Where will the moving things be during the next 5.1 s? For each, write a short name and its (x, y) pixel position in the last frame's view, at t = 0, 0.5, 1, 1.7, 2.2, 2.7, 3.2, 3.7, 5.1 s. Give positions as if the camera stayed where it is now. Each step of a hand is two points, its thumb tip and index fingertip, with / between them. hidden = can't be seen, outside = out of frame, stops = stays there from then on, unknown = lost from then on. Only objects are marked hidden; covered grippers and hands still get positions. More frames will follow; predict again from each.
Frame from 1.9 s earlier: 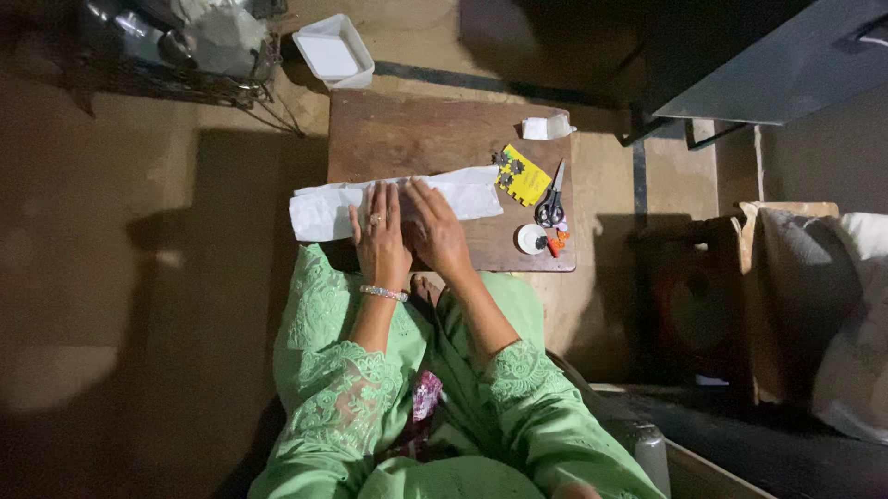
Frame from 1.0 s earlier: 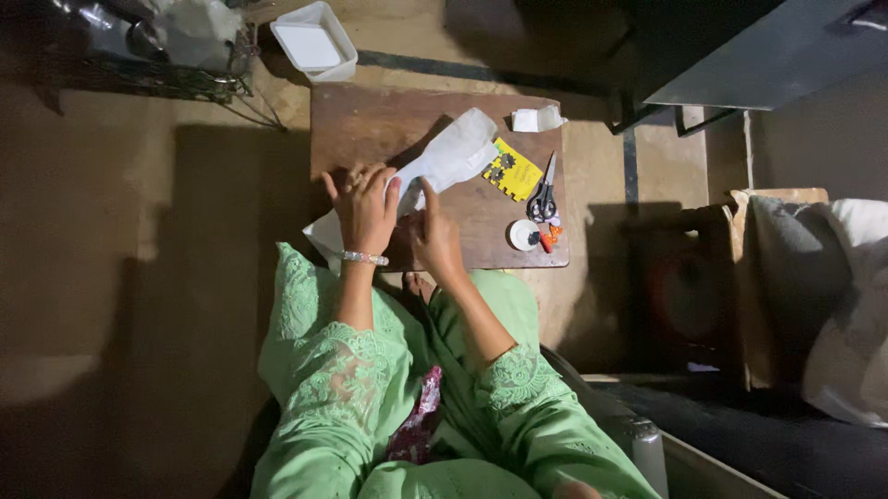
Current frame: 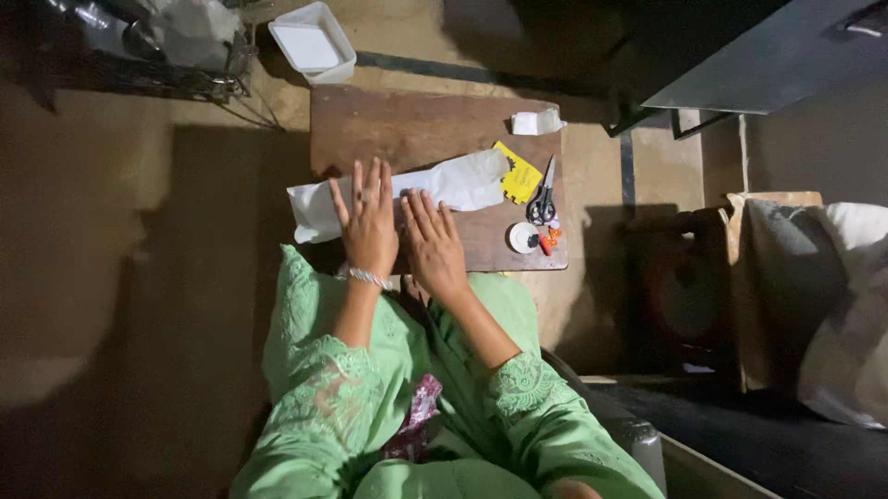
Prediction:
left hand: (386, 204)/(383, 161) (391, 225)/(392, 184) (392, 224)/(389, 183) (400, 218)/(385, 173) (401, 216)/(387, 173) (395, 221)/(387, 173) (379, 216)/(378, 174) (382, 218)/(379, 172) (389, 200)/(385, 173)
right hand: (411, 235)/(408, 196) (420, 234)/(414, 195) (416, 224)/(422, 186) (435, 221)/(431, 181) (440, 215)/(444, 178) (422, 218)/(421, 179) (417, 229)/(389, 192) (416, 224)/(390, 193) (432, 221)/(420, 192)

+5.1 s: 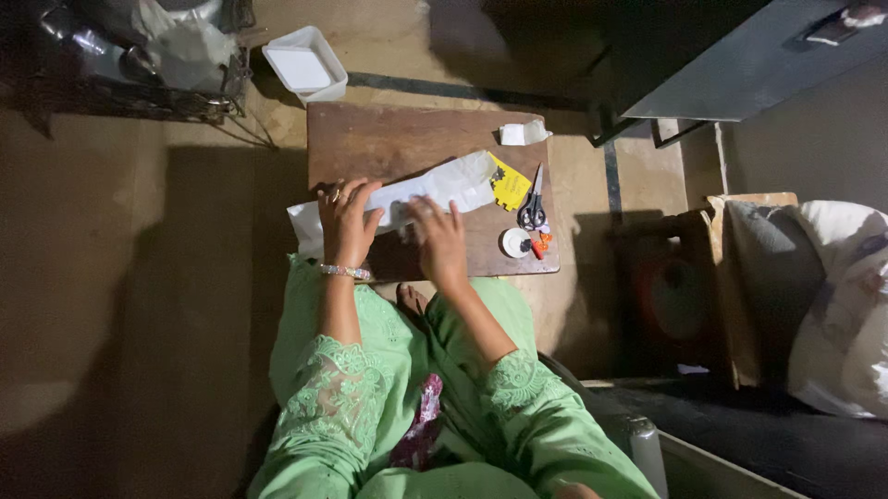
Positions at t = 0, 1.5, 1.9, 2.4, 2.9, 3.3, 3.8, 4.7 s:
left hand: (382, 210)/(378, 183) (425, 220)/(435, 175) (414, 220)/(427, 157) (419, 221)/(429, 175) (430, 224)/(428, 200) (433, 216)/(426, 201) (436, 222)/(429, 206) (432, 226)/(428, 209)
right hand: (425, 229)/(412, 201) (505, 172)/(521, 154) (428, 229)/(437, 177) (472, 211)/(467, 200) (441, 214)/(445, 190) (481, 212)/(492, 190) (478, 200)/(488, 206) (486, 191)/(496, 185)

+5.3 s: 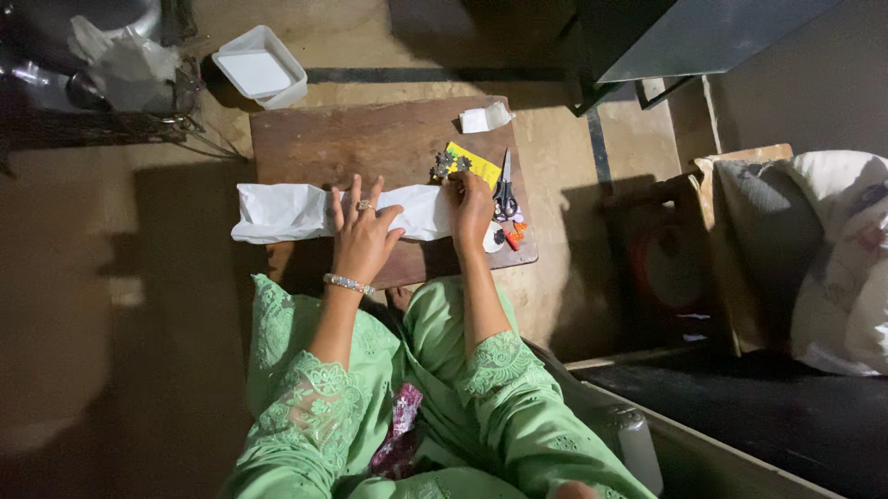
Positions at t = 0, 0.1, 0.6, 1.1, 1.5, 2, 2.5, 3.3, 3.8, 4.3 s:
left hand: (402, 232)/(399, 211) (402, 232)/(399, 213) (423, 233)/(412, 198) (409, 227)/(407, 210) (420, 241)/(415, 203) (418, 235)/(413, 201) (428, 198)/(426, 185) (423, 207)/(415, 199) stops
right hand: (450, 180)/(456, 176) (447, 179)/(455, 176) (441, 192)/(449, 186) (423, 211)/(443, 190) (434, 208)/(441, 192) (434, 218)/(428, 199) (438, 205)/(452, 191) (432, 208)/(452, 196) (429, 227)/(423, 210) (439, 230)/(430, 214)

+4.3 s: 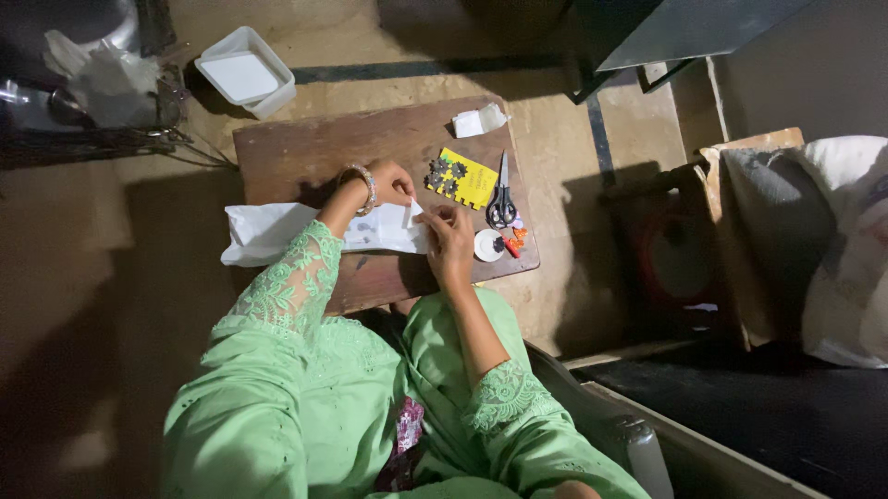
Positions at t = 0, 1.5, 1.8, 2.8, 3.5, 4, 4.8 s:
long white folded paper: (341, 231) (333, 226) (332, 227) (333, 222) stops
left hand: (412, 205)/(413, 197) (406, 205)/(404, 186) (405, 205)/(403, 184) (422, 184)/(422, 183) (406, 175)/(405, 176) (410, 177)/(409, 177) (414, 185)/(412, 185)
right hand: (432, 232)/(421, 216) (443, 243)/(429, 219) (434, 233)/(440, 214) (444, 234)/(432, 210) (442, 242)/(439, 228) (455, 249)/(456, 230) (445, 229)/(444, 223)

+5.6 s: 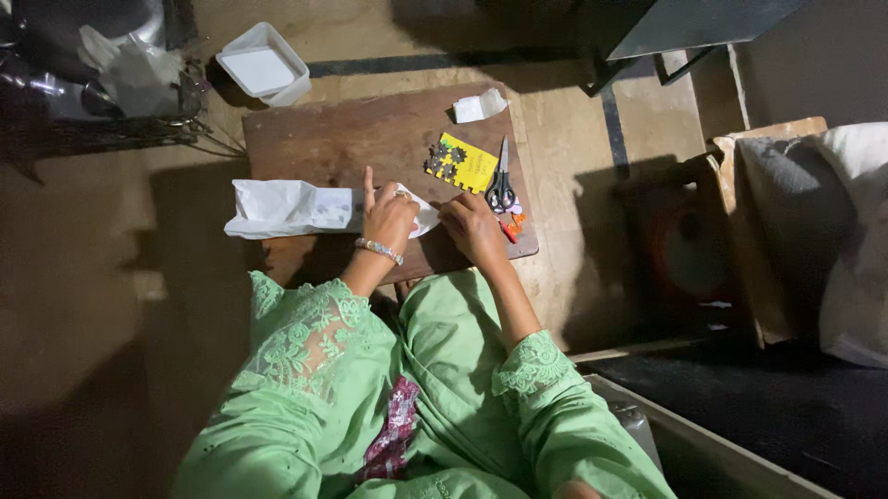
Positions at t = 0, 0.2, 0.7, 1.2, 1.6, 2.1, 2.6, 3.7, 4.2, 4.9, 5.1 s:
left hand: (414, 223)/(412, 216) (412, 225)/(409, 219) (407, 229)/(403, 221) (410, 225)/(410, 219) (422, 241)/(408, 215) (423, 239)/(409, 216) (421, 243)/(408, 206) (416, 235)/(408, 209) (412, 207)/(405, 209) (410, 201)/(405, 186) (408, 203)/(404, 199)
right hand: (444, 220)/(444, 214) (443, 221)/(442, 214) (430, 214)/(429, 204) (421, 208)/(422, 194) (420, 213)/(419, 192) (414, 210)/(415, 189) (416, 213)/(412, 191) (424, 221)/(430, 205) (426, 219)/(429, 205) (438, 229)/(429, 212) (439, 231)/(432, 216)

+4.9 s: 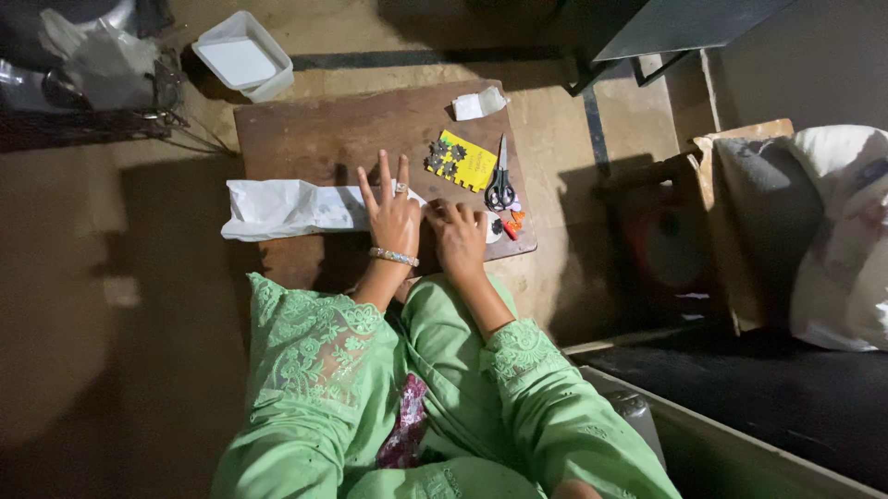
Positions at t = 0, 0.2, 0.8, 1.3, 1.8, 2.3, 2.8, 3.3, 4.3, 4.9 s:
left hand: (411, 197)/(405, 183) (408, 200)/(403, 196) (419, 218)/(414, 206) (420, 213)/(416, 200) (400, 212)/(395, 191) (400, 213)/(393, 201) (406, 235)/(395, 191) (387, 224)/(381, 171) (379, 206)/(370, 165) (373, 224)/(363, 180)
right hand: (438, 225)/(429, 209) (438, 228)/(431, 213) (430, 221)/(426, 228) (427, 209)/(425, 212) (430, 205)/(430, 207) (424, 205)/(430, 206) (416, 203)/(422, 201) (411, 200)/(420, 199) (391, 203)/(402, 195) (389, 214)/(389, 186)

